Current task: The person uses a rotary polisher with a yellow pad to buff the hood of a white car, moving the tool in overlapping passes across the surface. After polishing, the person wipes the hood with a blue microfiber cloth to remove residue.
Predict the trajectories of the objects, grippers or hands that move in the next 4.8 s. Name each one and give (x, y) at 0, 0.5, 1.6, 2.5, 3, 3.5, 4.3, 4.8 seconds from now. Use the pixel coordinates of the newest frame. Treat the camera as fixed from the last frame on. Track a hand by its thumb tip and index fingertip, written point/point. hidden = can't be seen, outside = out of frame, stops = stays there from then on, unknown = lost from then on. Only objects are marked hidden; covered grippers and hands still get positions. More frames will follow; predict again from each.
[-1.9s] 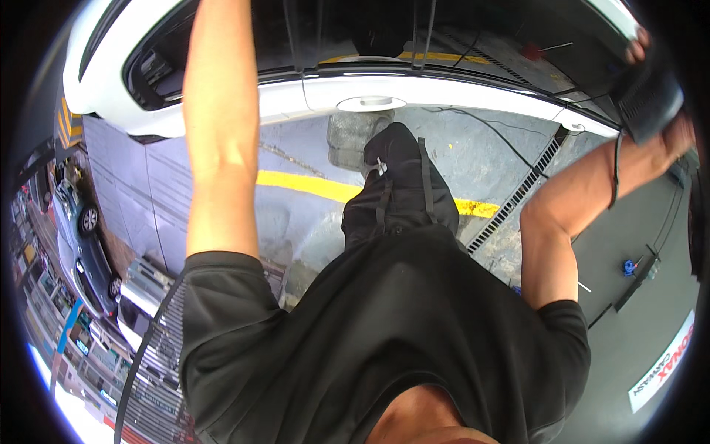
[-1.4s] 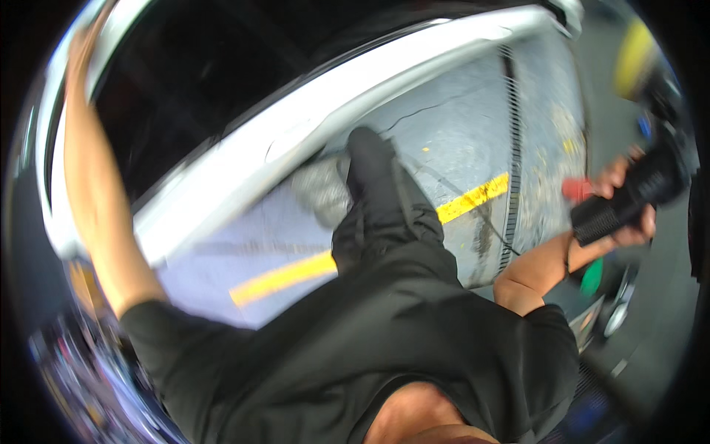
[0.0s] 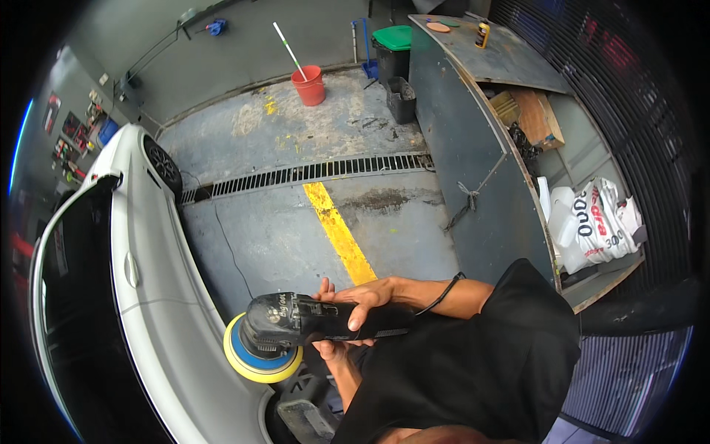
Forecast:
black rotary polisher with yellow pad: (305, 321) (302, 127) (467, 43) (465, 46) hidden hidden hidden hidden
left hand: (323, 349)/(307, 290) (287, 137)/(292, 104) (370, 118)/(365, 123) (351, 159)/(353, 164) (336, 152)/(339, 156) (315, 135)/(315, 140) (270, 113)/(269, 116) (231, 120)/(231, 123)
right hand: (350, 328)/(326, 334) (386, 233)/(369, 220) (457, 53)/(462, 55) (459, 56)/(474, 52) (380, 108)/(384, 111) (316, 96)/(321, 99) (255, 79)/(260, 83) (229, 78)/(234, 83)

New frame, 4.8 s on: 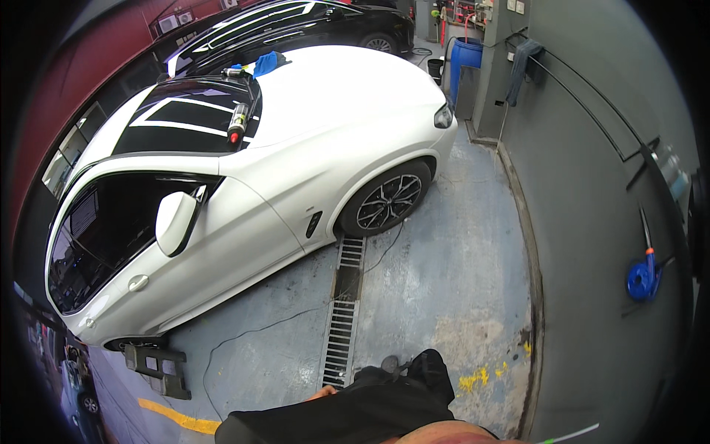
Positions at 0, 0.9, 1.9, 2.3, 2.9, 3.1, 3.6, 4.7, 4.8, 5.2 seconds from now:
blue microfiber cloth: (267, 63) (267, 63) (267, 63) (266, 67) (272, 51) (274, 50) (257, 119) (176, 371) (175, 375) (106, 374)
left hand: (342, 394)/(336, 393) (331, 237)/(328, 237) (291, 160)/(263, 153) (286, 149)/(266, 154) (295, 158)/(266, 155) (292, 140)/(265, 136) (261, 158)/(243, 154) (211, 423)/(207, 408) (206, 423)/(205, 409) (125, 411)/(115, 402)
right hand: (466, 372)/(456, 381) (425, 160)/(426, 160) (269, 75)/(272, 71) (260, 79)/(263, 78) (273, 39)/(272, 34) (267, 24)/(266, 18) (237, 88)/(226, 90) (163, 342)/(172, 352) (166, 349)/(169, 356) (110, 351)/(104, 350)

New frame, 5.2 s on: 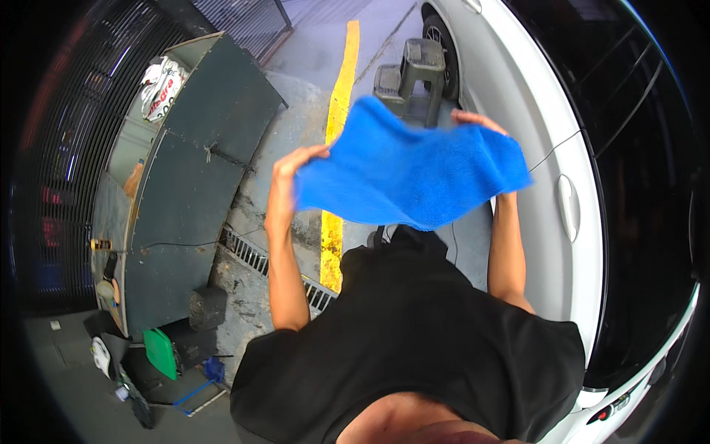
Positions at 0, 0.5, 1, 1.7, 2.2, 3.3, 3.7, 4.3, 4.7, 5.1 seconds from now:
blue microfiber cloth: (408, 172) (398, 8) outside outside hidden hidden hidden outside outside outside
left hand: (315, 168)/(327, 143) (311, 14)/(316, 6) outside outside unknown
right hand: (464, 142)/(463, 115) (483, 27)/(486, 23) outside outside unknown

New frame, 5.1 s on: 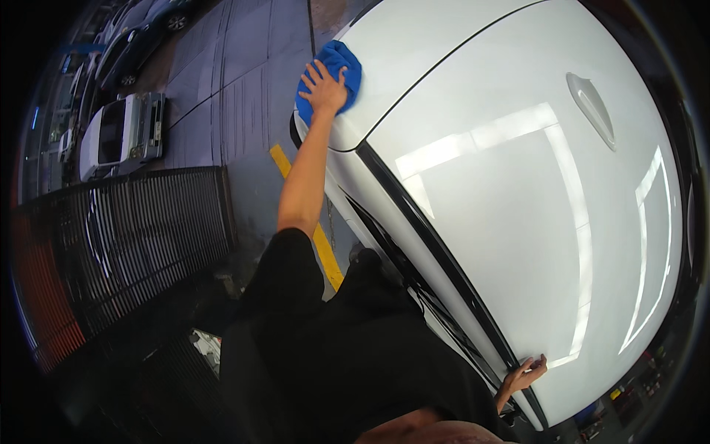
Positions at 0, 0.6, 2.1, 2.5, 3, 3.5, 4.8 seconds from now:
blue microfiber cloth: (331, 81) (382, 22) (587, 274) (471, 56) (541, 213) (536, 312) (452, 186)
left hand: (347, 78)/(317, 68) (405, 13)/(380, 1) (579, 311)/(604, 279) (500, 76)/(490, 48) (518, 243)/(553, 224) (521, 336)/(550, 318) (445, 224)/(481, 202)
right hand: (533, 359)/(542, 357) (531, 372)/(526, 374) (531, 367)/(527, 369) (525, 370)/(522, 371) (529, 368)/(526, 369) (535, 363)/(532, 363) (537, 363)/(536, 361)

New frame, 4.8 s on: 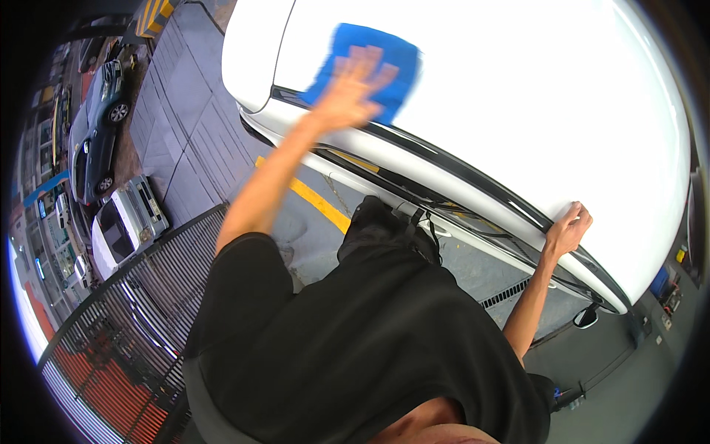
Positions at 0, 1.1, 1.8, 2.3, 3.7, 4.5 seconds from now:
blue microfiber cloth: (364, 73) (513, 141) (284, 61) (310, 55) outside outside
left hand: (384, 108)/(398, 70) (523, 197)/(515, 182) (306, 53)/(290, 58) (344, 50)/(318, 32) outside outside
right hand: (576, 204)/(576, 205) (577, 201)/(576, 202) (576, 202)/(577, 202) (575, 212)/(575, 213) (574, 226)/(577, 227) (571, 230)/(571, 231)

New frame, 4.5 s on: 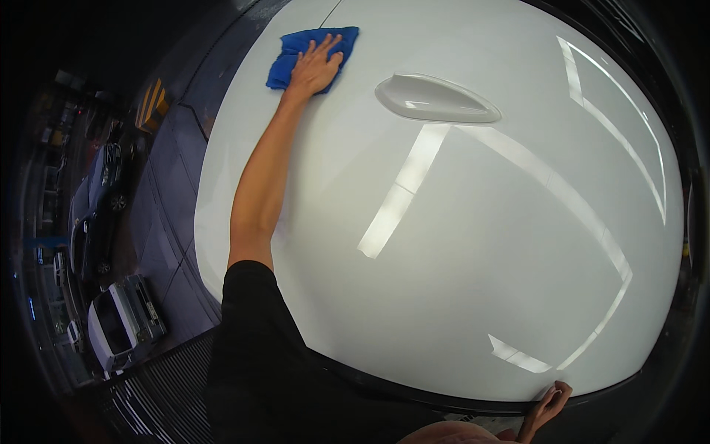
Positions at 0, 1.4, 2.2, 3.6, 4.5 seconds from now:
blue microfiber cloth: (312, 59) (537, 225) (485, 378) (570, 381) (572, 396)
left hand: (341, 55)/(337, 36) (551, 272)/(567, 240) outside/(400, 414) (391, 364)/(391, 347) (387, 347)/(377, 330)
right hand: (556, 388)/(557, 385) (551, 386)/(558, 379) (429, 402)/(481, 357) (563, 404)/(576, 384) (562, 392)/(578, 376)

